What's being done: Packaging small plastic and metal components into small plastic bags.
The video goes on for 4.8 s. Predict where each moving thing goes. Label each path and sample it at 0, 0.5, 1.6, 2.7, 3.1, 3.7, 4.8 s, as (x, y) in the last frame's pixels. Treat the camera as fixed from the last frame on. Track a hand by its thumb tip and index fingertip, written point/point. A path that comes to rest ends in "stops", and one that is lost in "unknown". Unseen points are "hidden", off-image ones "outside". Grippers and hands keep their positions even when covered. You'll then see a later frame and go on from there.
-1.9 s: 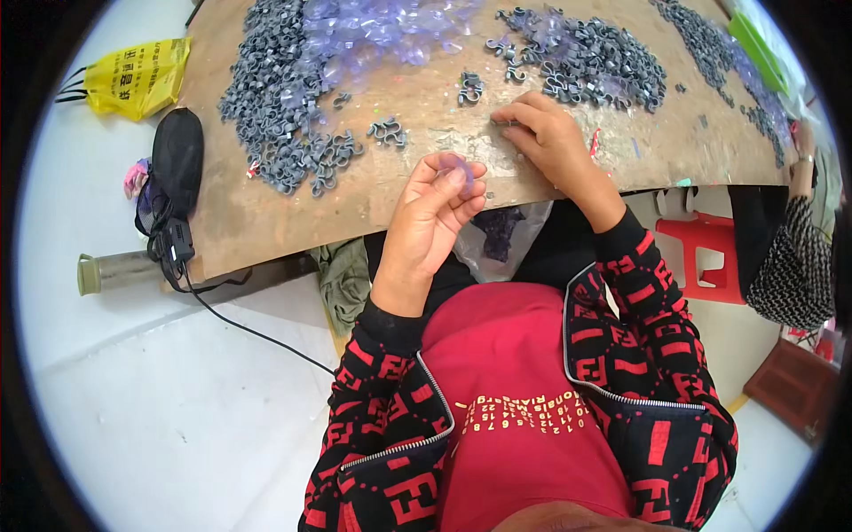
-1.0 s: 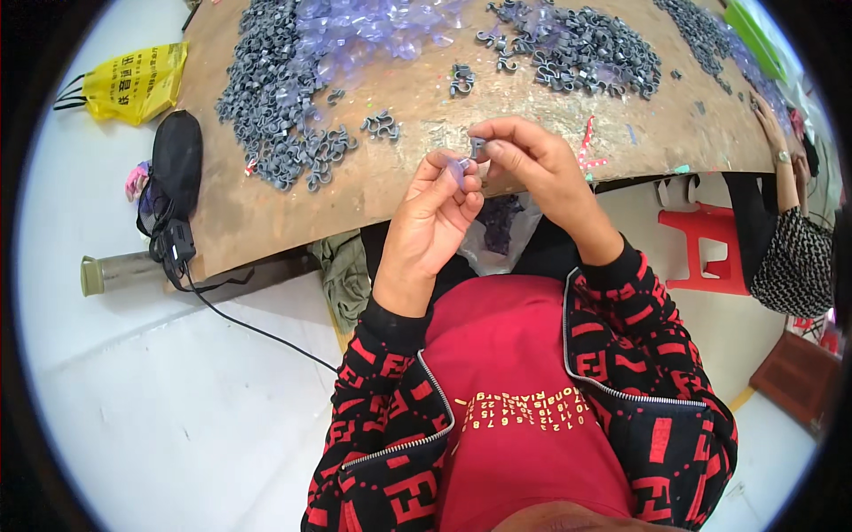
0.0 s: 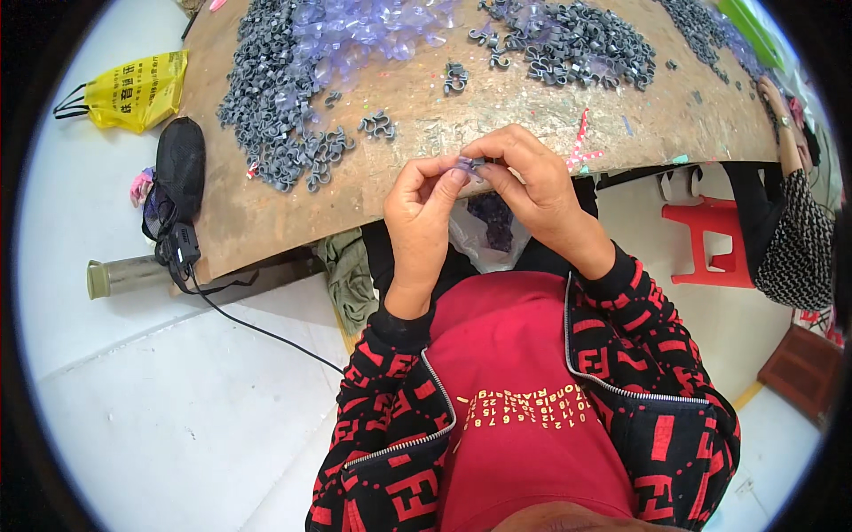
translucent purple suction cup: (465, 166) (461, 170) (459, 174) (463, 180) (464, 189) (467, 163) (474, 160)
left hand: (455, 170)/(453, 160) (457, 173)/(467, 164) (452, 178)/(449, 162) (459, 187)/(458, 171) (452, 184)/(458, 171) (445, 170)/(456, 153) (471, 166)/(470, 152)
right hand: (487, 168)/(473, 153) (501, 165)/(488, 141) (491, 178)/(480, 152) (490, 179)/(479, 157) (491, 180)/(477, 169) (494, 164)/(481, 140) (492, 165)/(487, 149)

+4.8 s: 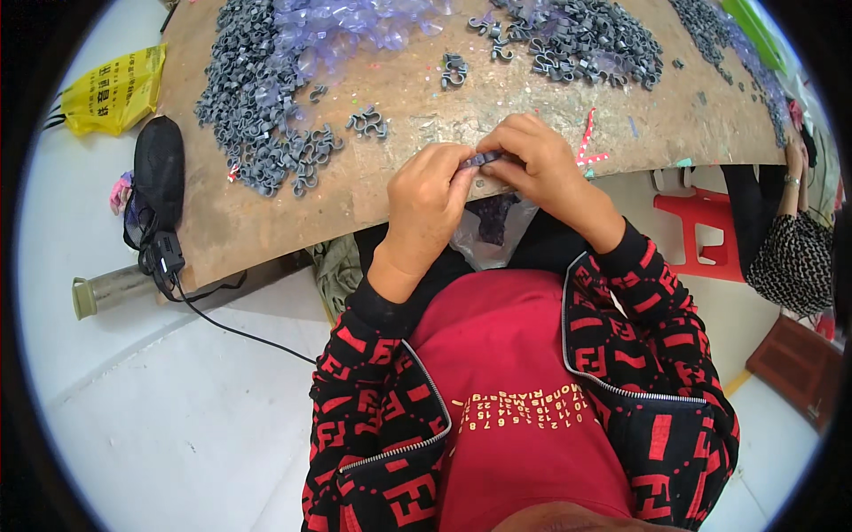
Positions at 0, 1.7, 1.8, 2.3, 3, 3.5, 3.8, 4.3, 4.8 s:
translucent purple suction cup: (473, 161) (471, 159) (474, 155) (477, 166) (480, 182) hidden hidden hidden hidden
gray plastic clip: (491, 156) (485, 158) (486, 154) (488, 164) (491, 180) hidden hidden hidden hidden
gray plastic clip: hidden hidden hidden hidden (450, 76) (452, 77) (465, 89) (486, 127) (499, 119)
left hand: (470, 167)/(469, 153) (472, 170)/(470, 157) (471, 167)/(470, 155) (477, 183)/(478, 173) (479, 191)/(479, 173) (509, 249)/(514, 225) (433, 136)/(440, 108) (400, 45)/(400, 39) (394, 68)/(394, 70)
right hand: (492, 165)/(487, 149) (489, 166)/(488, 153) (489, 166)/(487, 152) (498, 174)/(500, 169) (503, 184)/(497, 165) (464, 81)/(462, 70) (467, 95)/(470, 86) (488, 138)/(486, 121) (504, 125)/(496, 110)

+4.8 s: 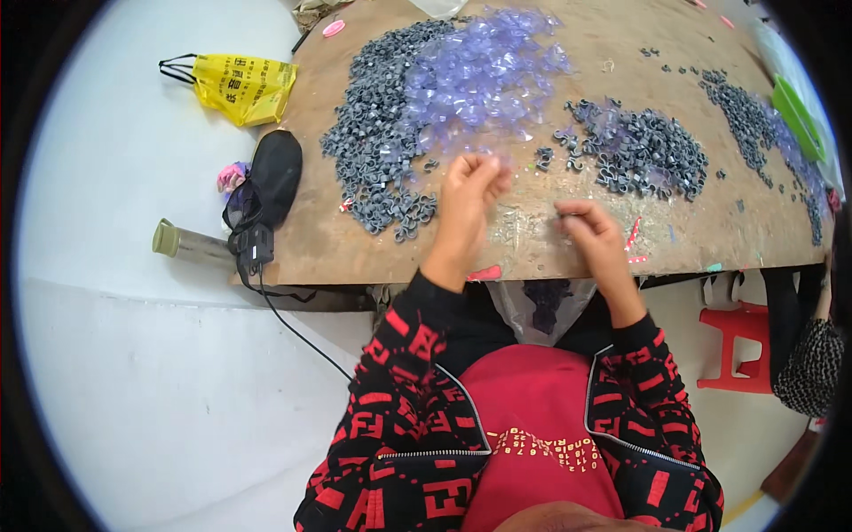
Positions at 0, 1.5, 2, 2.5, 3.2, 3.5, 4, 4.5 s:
translucent purple suction cup: (498, 161) (535, 222) (548, 237) (540, 235) (545, 237) (541, 236) (543, 237) (535, 242)
gray plastic clip: (562, 218) (563, 226) (563, 234) (566, 232) (560, 234) (562, 234) (555, 238) (549, 238)
left hand: (492, 163)/(491, 164) (529, 228)/(528, 214) (545, 239)/(548, 226) (536, 235)/(539, 225) (541, 239)/(542, 226) (533, 237)/(535, 225) (535, 240)/(538, 232) (528, 241)/(531, 231)
right hand: (566, 224)/(562, 211) (571, 235)/(561, 214) (570, 242)/(562, 216) (574, 241)/(573, 219) (568, 242)/(567, 223) (570, 243)/(571, 223) (565, 244)/(564, 226) (556, 244)/(557, 228)

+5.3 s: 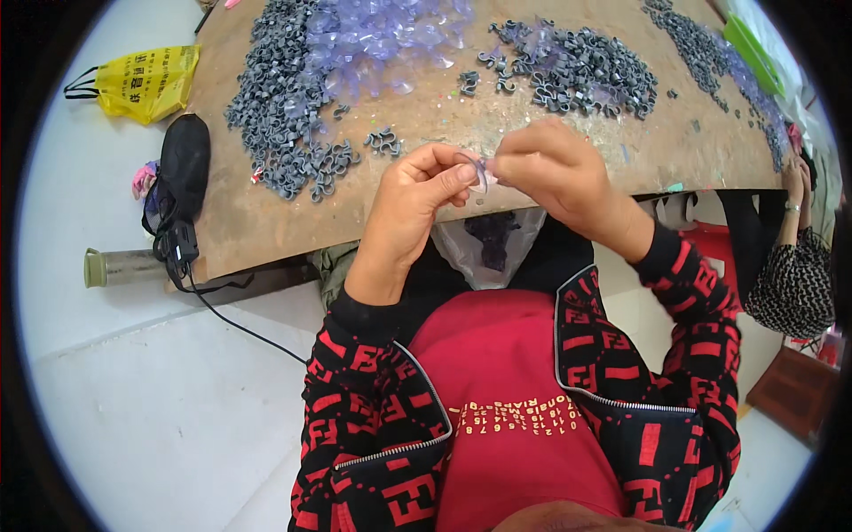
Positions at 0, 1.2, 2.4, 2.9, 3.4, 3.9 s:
left hand: (470, 169)/(476, 163) (477, 177)/(478, 158) (490, 184)/(488, 173) (478, 174)/(476, 155) (503, 247)/(508, 236) (462, 229)/(466, 219)
right hand: (515, 185)/(499, 164) (505, 174)/(500, 160) (507, 176)/(503, 168) (507, 178)/(498, 155) (518, 115)/(514, 102) (566, 165)/(557, 155)

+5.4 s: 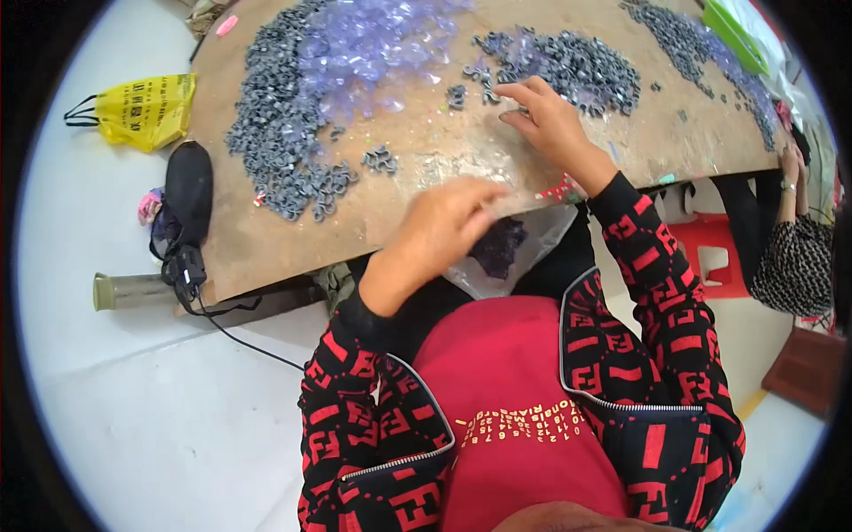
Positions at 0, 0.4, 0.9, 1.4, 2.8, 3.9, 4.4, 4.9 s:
translucent purple suction cup: hidden hidden (429, 110) (477, 156) (484, 173) (478, 174) (487, 175) (473, 180)
gray plastic clip: (490, 97) (507, 107) (531, 122) (507, 150) (502, 180) (488, 164) (498, 163) (514, 155)
left hand: (489, 219)/(499, 197) (396, 113)/(396, 93) (416, 112)/(415, 111) (473, 160)/(470, 157) (480, 167)/(479, 145) (472, 168)/(471, 169) (474, 169)/(475, 168) (466, 173)/(475, 175)
right hand: (505, 118)/(499, 101) (494, 124)/(493, 117) (533, 132)/(525, 116) (517, 156)/(507, 138) (508, 183)/(492, 164) (499, 160)/(492, 148) (504, 174)/(488, 152) (518, 167)/(506, 143)

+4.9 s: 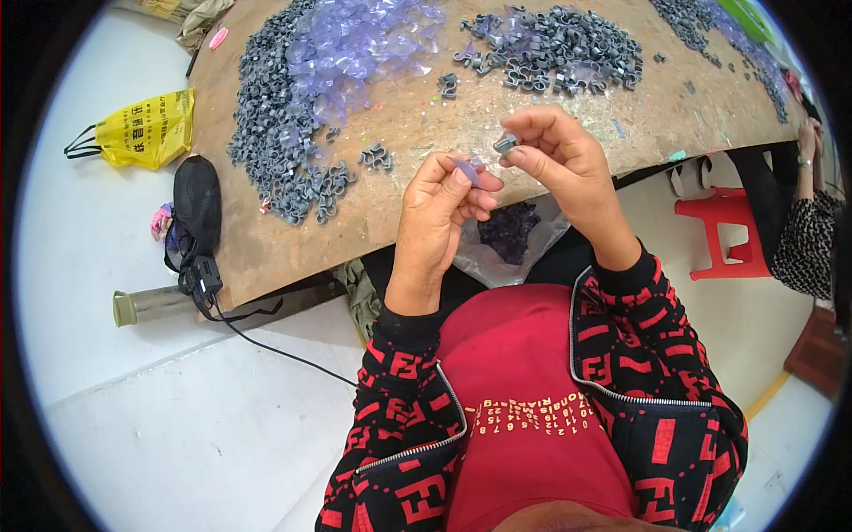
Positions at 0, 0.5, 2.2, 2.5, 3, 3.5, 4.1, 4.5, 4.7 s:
translucent purple suction cup: (469, 172) (480, 169) (474, 173) (477, 171) (480, 176) (482, 173) (484, 182) (477, 180) (470, 170)
gray plastic clip: (506, 144) (503, 154) (491, 168) (506, 161) (497, 168) (500, 163) (493, 173) stops
left hand: (461, 166)/(471, 166) (467, 165)/(475, 165) (470, 175)/(475, 157) (469, 175)/(475, 157) (473, 183)/(475, 160) (476, 177)/(476, 158) (473, 183)/(475, 166) (469, 181)/(477, 167) (469, 175)/(473, 160)
right hand: (513, 155)/(499, 131) (509, 168)/(501, 141) (504, 176)/(498, 155) (515, 174)/(510, 148) (512, 174)/(505, 152) (512, 173)/(507, 150) (513, 174)/(506, 159) (512, 188)/(498, 174) (506, 179)/(495, 161)

